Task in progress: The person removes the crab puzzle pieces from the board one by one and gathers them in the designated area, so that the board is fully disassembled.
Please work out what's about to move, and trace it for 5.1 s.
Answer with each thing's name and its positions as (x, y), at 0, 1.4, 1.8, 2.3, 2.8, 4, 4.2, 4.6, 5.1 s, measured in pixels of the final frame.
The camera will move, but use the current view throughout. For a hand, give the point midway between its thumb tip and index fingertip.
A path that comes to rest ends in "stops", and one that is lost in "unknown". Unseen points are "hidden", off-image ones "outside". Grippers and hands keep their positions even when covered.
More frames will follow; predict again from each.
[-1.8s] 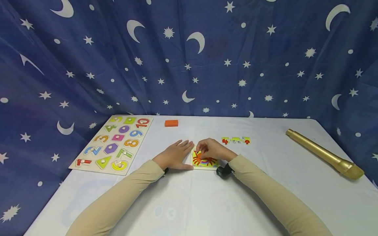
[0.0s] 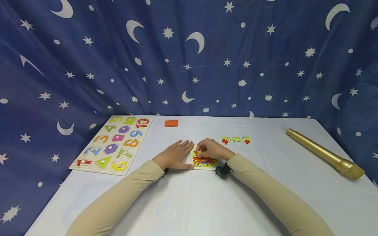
crab puzzle piece with left upper legs: (197, 155) (197, 155) (197, 155) (197, 155) (198, 153) (227, 148) stops
right hand: (197, 156) (197, 155) (198, 157) (198, 156) (198, 155) (228, 149) stops

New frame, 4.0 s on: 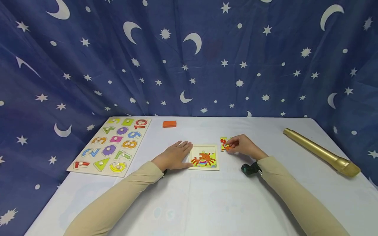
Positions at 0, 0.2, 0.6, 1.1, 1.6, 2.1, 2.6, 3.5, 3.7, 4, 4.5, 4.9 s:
orange crab body puzzle piece: (204, 156) (204, 156) (204, 156) (204, 156) (204, 156) (204, 156) (204, 156) (204, 155) (204, 154) (204, 153) (219, 150) (233, 146)
right hand: (226, 149) (226, 149) (227, 150) (225, 149) (207, 154) (203, 156) (203, 157) (203, 155) (203, 154) (203, 153) (219, 150) (233, 146)

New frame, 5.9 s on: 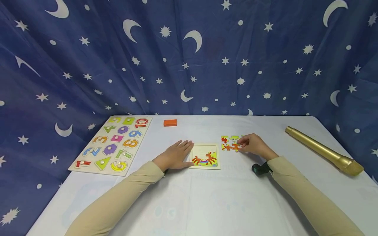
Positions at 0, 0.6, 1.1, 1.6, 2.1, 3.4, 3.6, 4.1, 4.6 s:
right hand: (238, 148) (238, 147) (222, 148) (211, 155) stops

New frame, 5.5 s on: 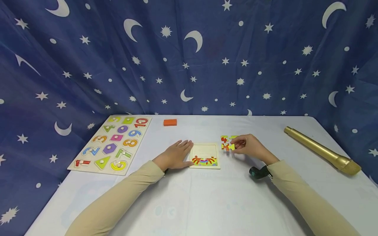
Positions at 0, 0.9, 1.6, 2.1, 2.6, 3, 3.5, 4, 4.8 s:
crab puzzle piece with right upper legs: (231, 147) (246, 146) stops
right hand: (232, 149) (247, 147) (248, 147) (249, 146) (249, 146) (247, 145) (222, 149) (200, 159) (197, 162)

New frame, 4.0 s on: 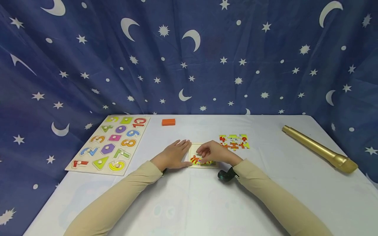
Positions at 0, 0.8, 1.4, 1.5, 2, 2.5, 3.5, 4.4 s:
crab puzzle corner piece with lower legs: (194, 160) (195, 160) (195, 160) (195, 160) (195, 159) (195, 159) (226, 152) (225, 153)
right hand: (198, 158) (195, 161) (195, 161) (195, 161) (196, 161) (195, 159) (228, 153) (226, 155)

